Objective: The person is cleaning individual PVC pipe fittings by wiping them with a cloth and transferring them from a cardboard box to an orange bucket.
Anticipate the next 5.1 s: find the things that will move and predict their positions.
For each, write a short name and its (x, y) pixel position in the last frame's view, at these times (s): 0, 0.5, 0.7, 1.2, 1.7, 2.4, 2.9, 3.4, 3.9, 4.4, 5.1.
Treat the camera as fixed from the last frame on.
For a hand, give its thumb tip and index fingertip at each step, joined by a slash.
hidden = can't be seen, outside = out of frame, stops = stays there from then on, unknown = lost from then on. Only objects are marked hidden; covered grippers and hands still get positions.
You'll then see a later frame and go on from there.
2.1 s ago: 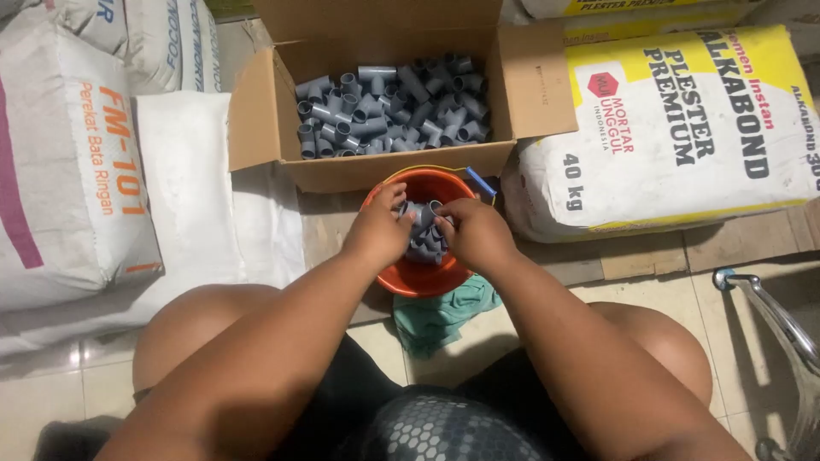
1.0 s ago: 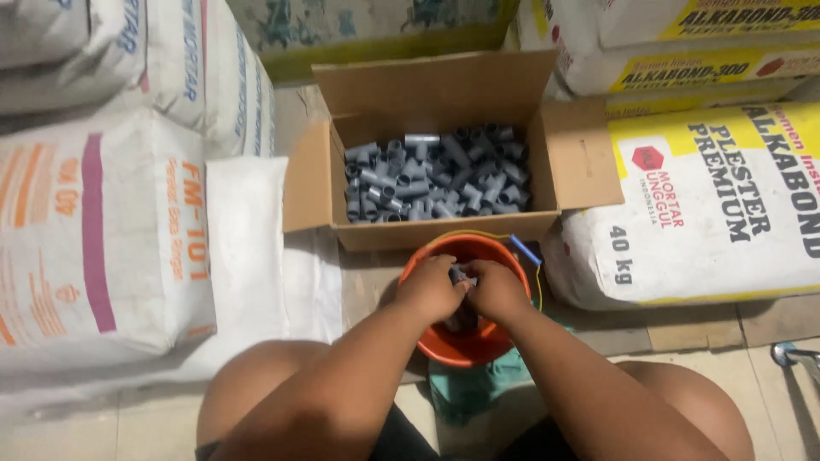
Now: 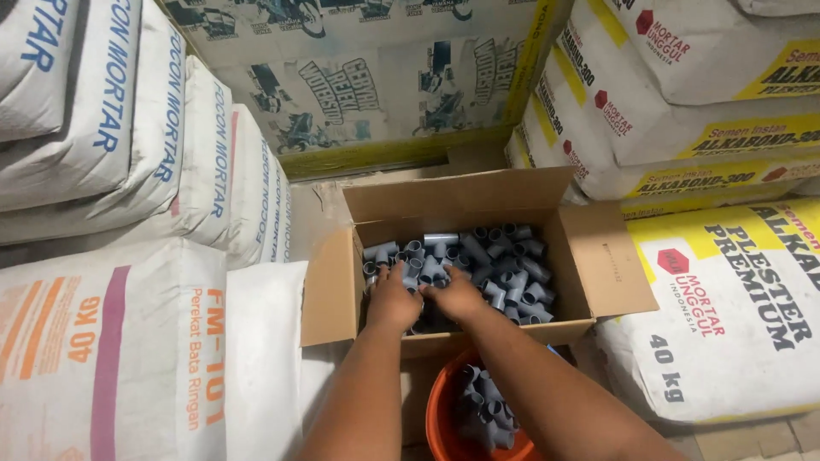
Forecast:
gray PVC tee fitting: hidden hidden hidden (427, 295) (474, 306) (589, 398) (596, 450) (582, 448) outside (562, 457) (563, 457)
left hand: (418, 291)/(399, 264) (417, 299)/(402, 275) (416, 300)/(407, 281) (429, 293)/(420, 285) (481, 293)/(467, 297) (624, 421)/(585, 384) outside/(571, 437) outside/(565, 435) outside/(551, 443) outside/(543, 445) outside/(548, 452)
right hand: (426, 289)/(447, 270) (426, 290)/(433, 279) (423, 293)/(429, 282) (454, 306)/(448, 298) (494, 333)/(498, 310) (631, 421)/(616, 397) (662, 442)/(645, 410) (593, 437)/(594, 431) outside outside/(573, 426) (618, 423)/(615, 420)

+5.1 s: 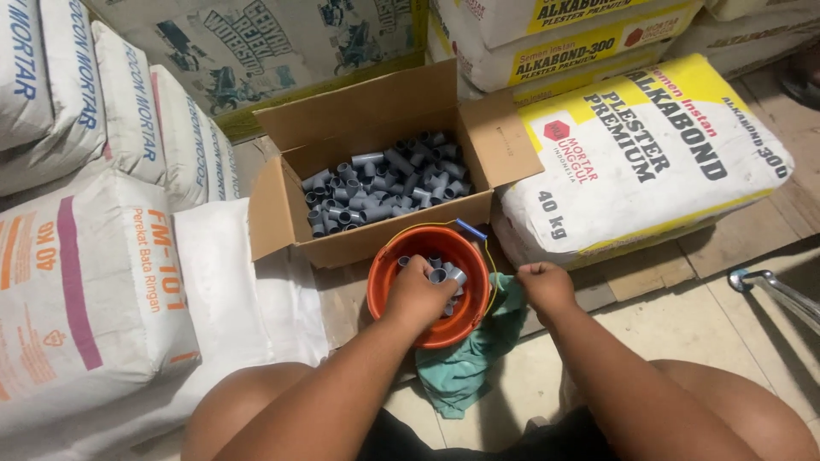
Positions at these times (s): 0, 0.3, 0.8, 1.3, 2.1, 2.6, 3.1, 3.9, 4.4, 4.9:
gray PVC tee fitting: (446, 278) (456, 276) (457, 274) (451, 275) (451, 273) (446, 270) (435, 264) (409, 307) (408, 310) (429, 300)
green cloth: (471, 356) (485, 340) (474, 336) (487, 295) (476, 272) (461, 305) (475, 387) outside (469, 438) (439, 422)
left hand: (450, 285)/(437, 279) (454, 280)/(444, 273) (468, 277)/(453, 271) (454, 277)/(451, 273) (454, 263)/(447, 262) (453, 263)/(447, 258) (439, 254)/(435, 260) (410, 289)/(408, 292) (403, 299)/(406, 284) (429, 287)/(428, 273)
right hand: (519, 272)/(519, 273) (539, 293)/(523, 282) (500, 314)/(483, 280) (514, 275)/(497, 269) (485, 290)/(470, 261) (474, 275)/(465, 250) (460, 278)/(451, 259) (427, 286)/(430, 286) (433, 315)/(431, 299) (454, 290)/(452, 280)

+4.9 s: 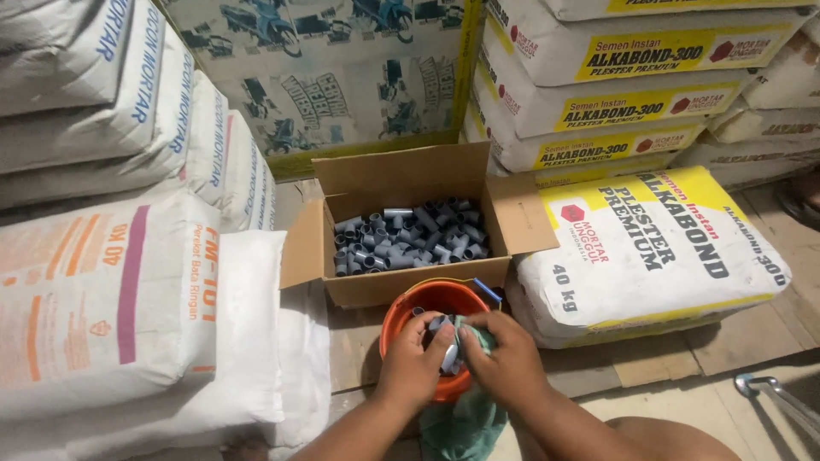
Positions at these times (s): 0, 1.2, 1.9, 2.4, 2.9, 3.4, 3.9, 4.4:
gray PVC tee fitting: (443, 343) (441, 336) (438, 340) (430, 347) (430, 349) (420, 342) (421, 359) (421, 354)
green cloth: (465, 410) (469, 415) (458, 334) (450, 330) (456, 328) (448, 337) (450, 336) (443, 346)
left hand: (446, 331)/(444, 320) (447, 339)/(445, 317) (441, 346)/(435, 331) (434, 353)/(426, 339) (435, 355)/(428, 337) (424, 344)/(415, 334) (409, 333)/(416, 339) (402, 334)/(414, 339)
right hand: (467, 337)/(466, 328) (461, 354)/(457, 340) (456, 356)/(447, 335) (451, 356)/(440, 330) (457, 351)/(444, 331) (441, 362)/(434, 335) (443, 367)/(429, 334) (451, 355)/(437, 326)

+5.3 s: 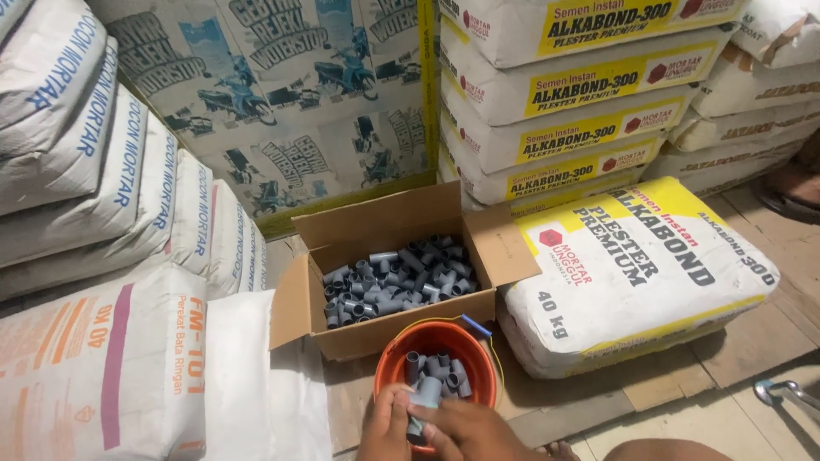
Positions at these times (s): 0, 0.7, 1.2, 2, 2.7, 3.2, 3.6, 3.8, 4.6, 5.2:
gray PVC tee fitting: (422, 401) (424, 412) (419, 432) (427, 427) (430, 427) (442, 431) (425, 409) (420, 409) (425, 420) (438, 428)
green cloth: (422, 405) outside outside (466, 460) outside outside (474, 454) (467, 452) outside outside
left hand: (396, 392)/(414, 394) (407, 409)/(418, 402) (418, 418)/(429, 399) (425, 425)/(430, 409) (429, 426)/(434, 412) (439, 436)/(441, 422) (425, 422)/(417, 395) (420, 418)/(412, 393) (413, 410)/(424, 403) (430, 421)/(437, 409)
right hand: (428, 428)/(407, 409) (435, 426)/(437, 424) (434, 439)/(440, 408) (452, 410)/(454, 390) (494, 371)/(490, 358) (556, 369)/(553, 348) (555, 371)/(553, 349) (544, 370)/(543, 350) (437, 431)/(432, 424) (457, 442)/(446, 426)

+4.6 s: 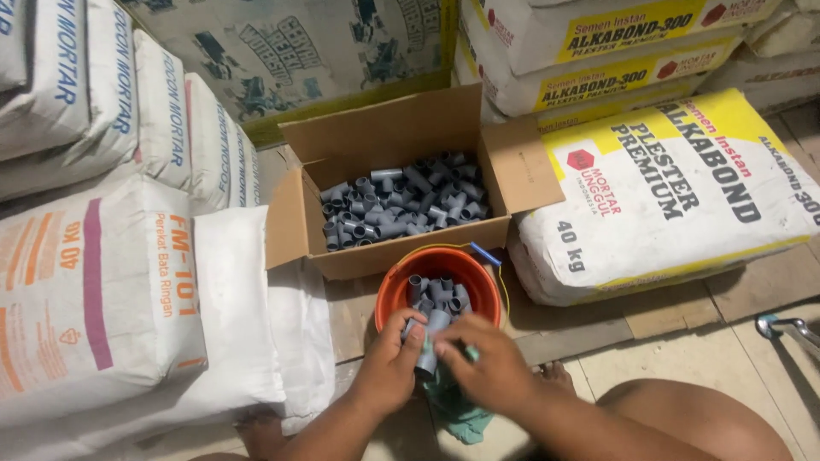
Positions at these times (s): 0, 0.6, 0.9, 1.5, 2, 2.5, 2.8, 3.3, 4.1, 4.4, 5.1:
gray PVC tee fitting: (427, 338) (439, 346) (442, 347) (447, 334) (444, 339) (444, 330) (444, 330) (439, 339) (437, 345) (433, 347) (438, 340)
green cloth: (459, 400) (466, 405) (473, 404) (468, 393) (473, 388) (455, 386) (461, 395) (469, 389) (470, 400) stops
left hand: (415, 329)/(426, 321) (433, 340)/(439, 328) (435, 342)/(443, 324) (439, 340)/(443, 312) (434, 328)/(440, 303) (429, 333)/(433, 301) (434, 337)/(434, 311) (433, 344)/(435, 317) (425, 342)/(433, 322) (419, 339)/(435, 320) (427, 345)/(432, 321)
right hand: (439, 351)/(434, 344) (460, 363)/(449, 347) (467, 364)/(453, 345) (464, 352)/(454, 334) (467, 324)/(458, 315) (459, 373)/(444, 360) (457, 358)/(449, 339) (460, 334)/(458, 324) (454, 349)/(450, 343) (456, 337)/(454, 334) (458, 330)/(455, 319)

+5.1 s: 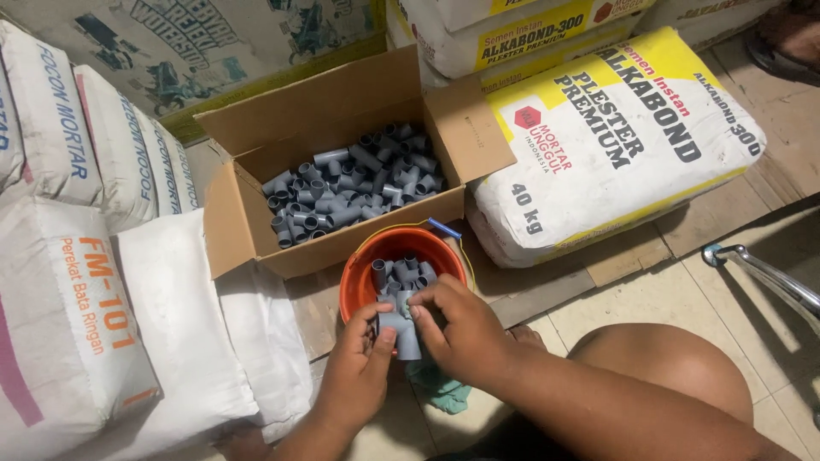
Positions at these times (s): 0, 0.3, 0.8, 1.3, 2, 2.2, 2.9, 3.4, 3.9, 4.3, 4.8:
gray PVC tee fitting: (401, 328) (399, 333) (396, 334) (392, 324) (400, 323) (394, 328) (393, 320) (398, 310) (398, 284) stops
green cloth: (439, 382) (439, 383) (433, 384) (429, 395) (424, 390) (431, 385) (430, 380) (425, 388) (430, 368) (436, 356) (429, 378)
left hand: (389, 336)/(393, 309) (384, 336)/(395, 310) (369, 326)/(396, 307) (389, 335)/(389, 299) (388, 332)/(398, 310) (372, 325)/(408, 339) (383, 332)/(389, 309) (391, 335)/(398, 324) (390, 301)/(393, 277) (388, 289)/(394, 274) (390, 294)/(393, 272)
right hand: (418, 316)/(414, 304) (415, 320)/(412, 312) (418, 323)/(413, 315) (409, 345)/(406, 336) (408, 357)/(406, 342) (417, 325)/(415, 316) (420, 324)/(418, 314) (414, 346)/(410, 337) (422, 290)/(421, 280) (424, 265)/(419, 255) (408, 291)/(404, 281)

